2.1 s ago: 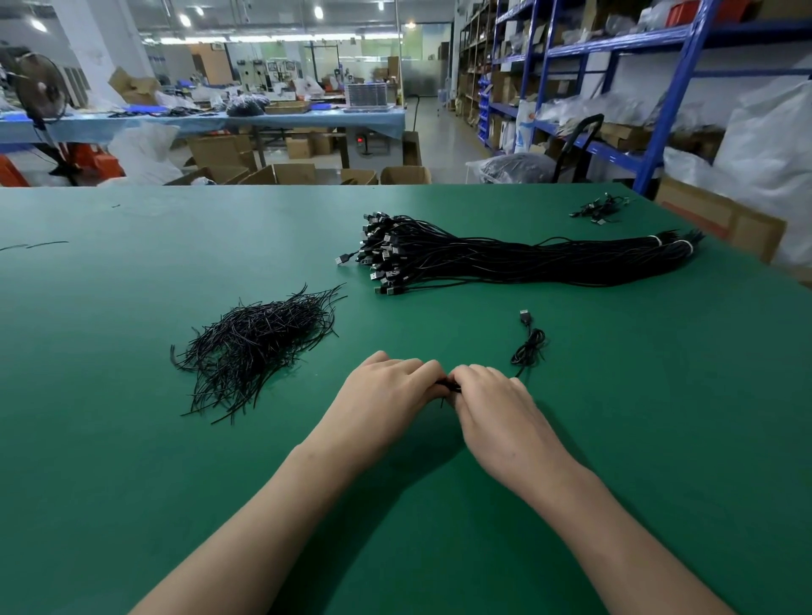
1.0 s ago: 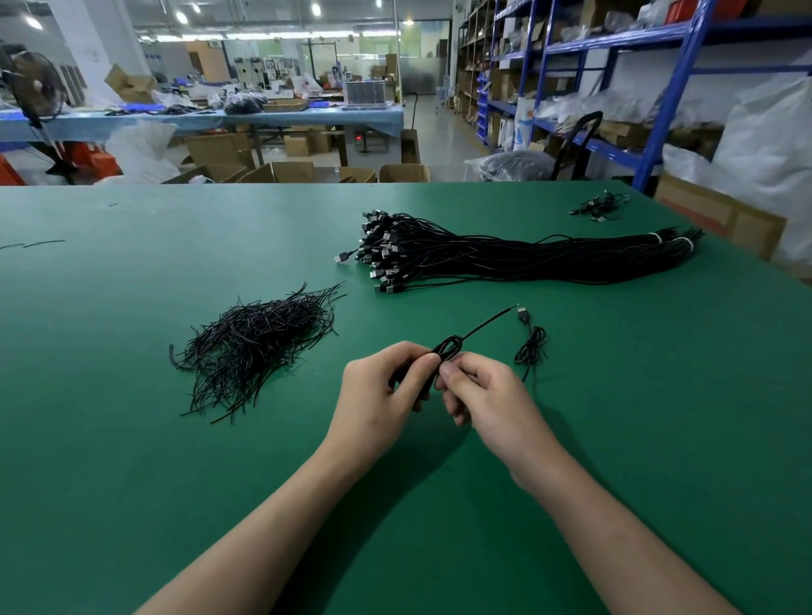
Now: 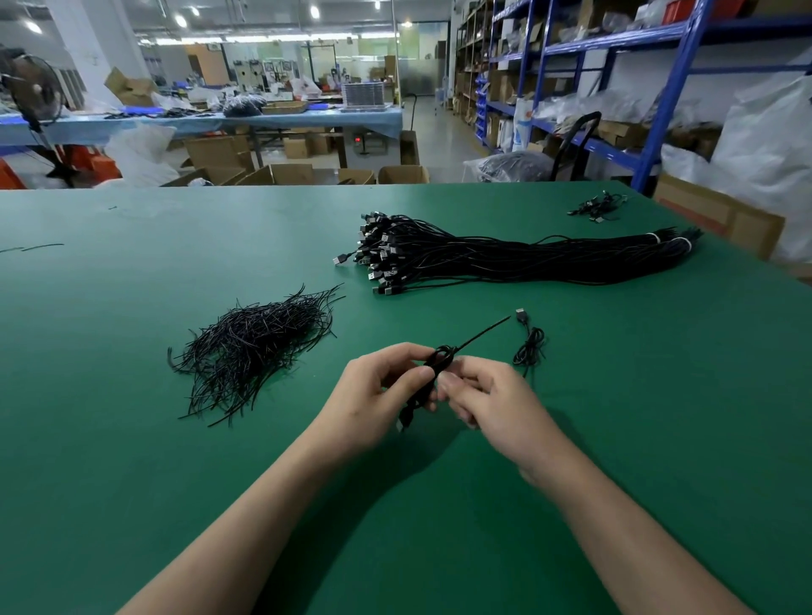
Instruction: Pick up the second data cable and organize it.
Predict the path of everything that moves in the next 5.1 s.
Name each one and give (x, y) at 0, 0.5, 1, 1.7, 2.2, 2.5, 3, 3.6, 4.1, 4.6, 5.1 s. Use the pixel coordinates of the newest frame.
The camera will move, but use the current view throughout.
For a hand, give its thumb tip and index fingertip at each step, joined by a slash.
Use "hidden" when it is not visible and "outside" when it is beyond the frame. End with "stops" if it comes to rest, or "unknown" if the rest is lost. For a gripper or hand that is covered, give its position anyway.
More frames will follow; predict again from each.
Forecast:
black USB data cable: (429, 377) (444, 365) (427, 375) (432, 376) (443, 367) (453, 380) (440, 373) (442, 367) (431, 370) (441, 363) (428, 383)
left hand: (429, 367)/(445, 365) (433, 365)/(449, 355) (427, 359)/(425, 357) (433, 376)/(438, 363) (434, 382)/(447, 354) (436, 369)/(446, 362) (437, 369)/(441, 355) (431, 354)/(444, 361) (432, 371)/(436, 357) (425, 347)/(441, 364) (429, 377)/(438, 389)
right hand: (441, 375)/(441, 402) (451, 368)/(449, 387) (435, 375)/(445, 399) (440, 381)/(448, 405) (443, 378)/(448, 398) (454, 377)/(453, 389) (451, 364)/(459, 390) (451, 367)/(458, 397) (441, 374)/(450, 400) (448, 370)/(457, 396) (445, 376)/(456, 396)

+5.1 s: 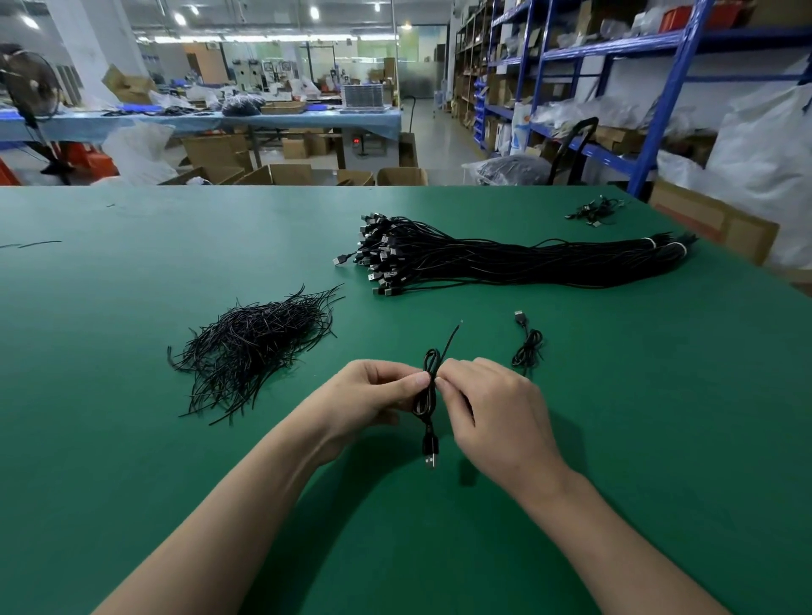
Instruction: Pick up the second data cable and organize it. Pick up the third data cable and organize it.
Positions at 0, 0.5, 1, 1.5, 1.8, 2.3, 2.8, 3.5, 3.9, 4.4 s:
black USB data cable: (429, 384) (435, 367) (431, 377) (440, 375) (422, 359) (496, 325) (550, 341) hidden hidden hidden
left hand: (430, 378)/(438, 389) (434, 372)/(441, 359) (436, 371)/(434, 372) (438, 385)/(442, 360) (425, 367)/(425, 353) (419, 360)/(434, 355) (423, 362)/(442, 367) (425, 369)/(441, 370) (416, 324)/(406, 304) (416, 293)/(411, 290)
right hand: (445, 377)/(456, 397) (439, 375)/(447, 395) (443, 378)/(450, 399) (443, 380)/(446, 402) (430, 370)/(435, 398) (488, 324)/(491, 351) (548, 339)/(564, 363) (525, 329)/(541, 308) (502, 340)/(518, 308) (454, 314)/(462, 287)

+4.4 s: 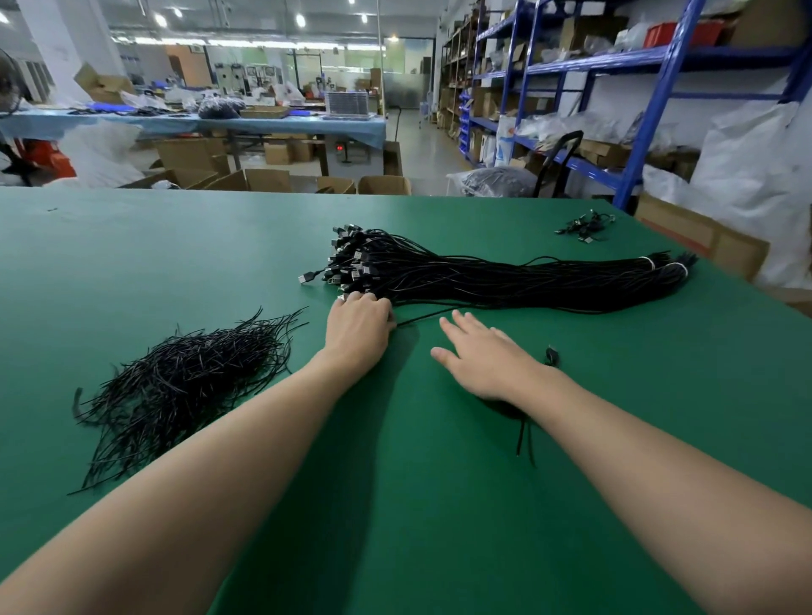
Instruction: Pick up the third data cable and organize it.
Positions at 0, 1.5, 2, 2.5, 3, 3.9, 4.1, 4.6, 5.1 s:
black USB data cable: (425, 316) (385, 309) (442, 388) (425, 394) (415, 293) (410, 374) (415, 411) (446, 357) (431, 388)
left hand: (391, 318)/(386, 314) (370, 347)/(376, 346) (374, 419)/(384, 403) (411, 350)/(444, 340) (378, 334)/(384, 337) (393, 326)/(381, 343) (407, 351)/(391, 358) (413, 408)/(431, 448) (413, 399)/(398, 417)
right hand: (435, 347)/(444, 313) (397, 291)/(353, 345) (428, 357)/(398, 366) (391, 379)/(378, 433) (412, 182)/(365, 205) (407, 269)/(363, 411) (407, 331)/(387, 439) (446, 315)/(417, 319) (425, 368)/(413, 407)

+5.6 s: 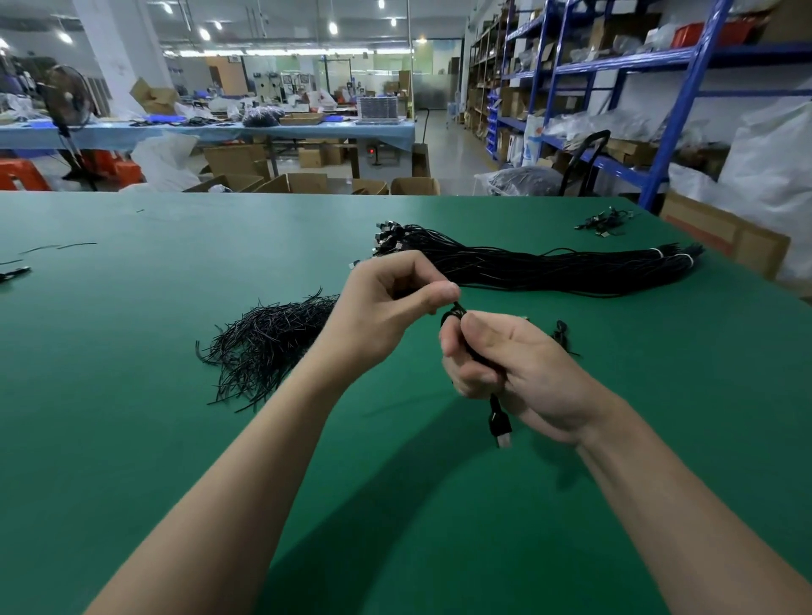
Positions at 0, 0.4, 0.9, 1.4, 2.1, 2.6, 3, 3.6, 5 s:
black USB data cable: (475, 349) (508, 309) (462, 381) (470, 388) (461, 387) (441, 386) (453, 405) (455, 420) (430, 371)
left hand: (457, 285)/(446, 301) (462, 352)/(470, 370) (453, 360)/(432, 365) (451, 369)/(448, 365) (449, 381)/(454, 378) (443, 389)/(443, 386) (462, 398)/(452, 424) (459, 402)/(448, 426) (427, 355)/(421, 391)
right hand: (460, 312)/(443, 353) (506, 266)/(482, 281) (446, 346)/(451, 383) (457, 370)/(453, 409) (456, 378)/(460, 409) (451, 384)/(460, 408) (462, 402)/(448, 401) (448, 407)/(445, 405) (472, 358)/(513, 336)

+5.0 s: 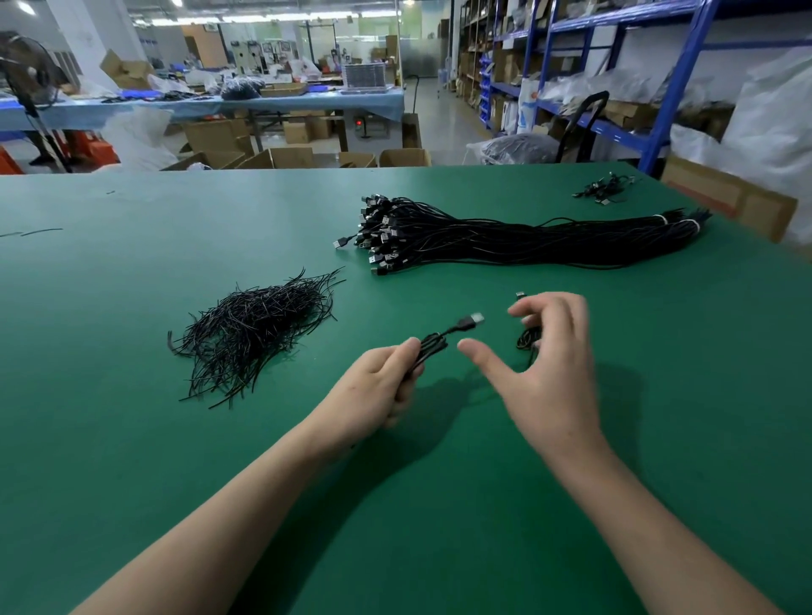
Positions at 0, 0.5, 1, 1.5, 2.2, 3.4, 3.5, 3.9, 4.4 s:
black USB data cable: (419, 355) (446, 359) (461, 365) (440, 370) (453, 371) (454, 366) (454, 366) (476, 355) (457, 375)
left hand: (415, 338)/(409, 377) (434, 341)/(437, 392) (459, 365)/(451, 407) (446, 347)/(440, 396) (458, 353)/(455, 404) (460, 382)/(445, 416) (461, 380)/(447, 419) (394, 323)/(392, 330) (321, 312)/(313, 318)
right hand: (464, 340)/(509, 314) (439, 351)/(428, 361) (453, 349)/(435, 355) (461, 355)/(431, 355) (457, 350)/(432, 366) (448, 363)/(428, 369) (448, 364)/(429, 373) (471, 342)/(455, 355) (451, 359)/(437, 379)

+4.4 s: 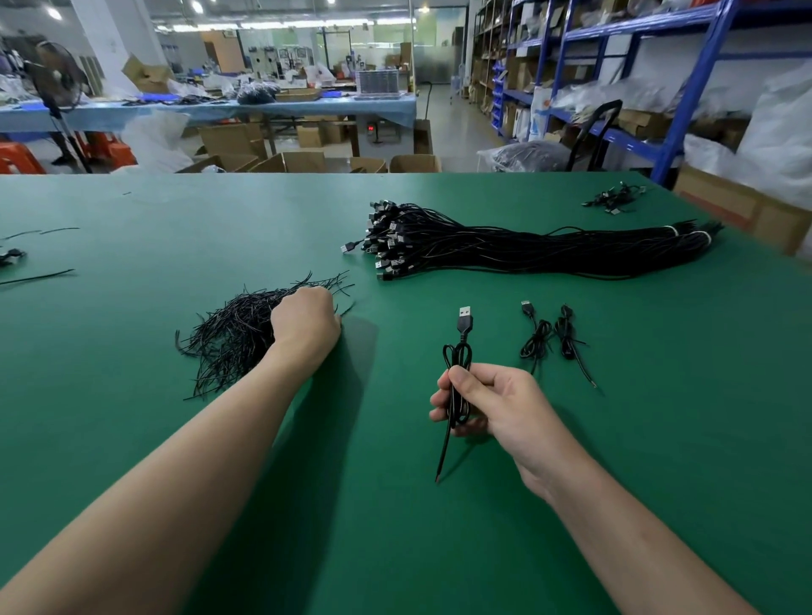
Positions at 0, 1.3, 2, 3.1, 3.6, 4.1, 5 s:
black USB data cable: (458, 384) (458, 389) (462, 388) (450, 390) (453, 402) (448, 388) (433, 375)
black twist tie: hidden (453, 373) (451, 389) (450, 384) (460, 393) (459, 381) (445, 366)
left hand: (326, 317)/(317, 323) (431, 393)/(443, 379) (436, 391)/(453, 389) (441, 386)/(448, 385) (450, 399)/(453, 386) (442, 381)/(450, 374) (432, 363)/(440, 368)
right hand: (452, 369)/(438, 388) (449, 375)/(444, 397) (455, 377)/(449, 402) (438, 379)/(416, 395) (436, 387)/(434, 417) (443, 378)/(435, 386) (431, 380)/(420, 408)

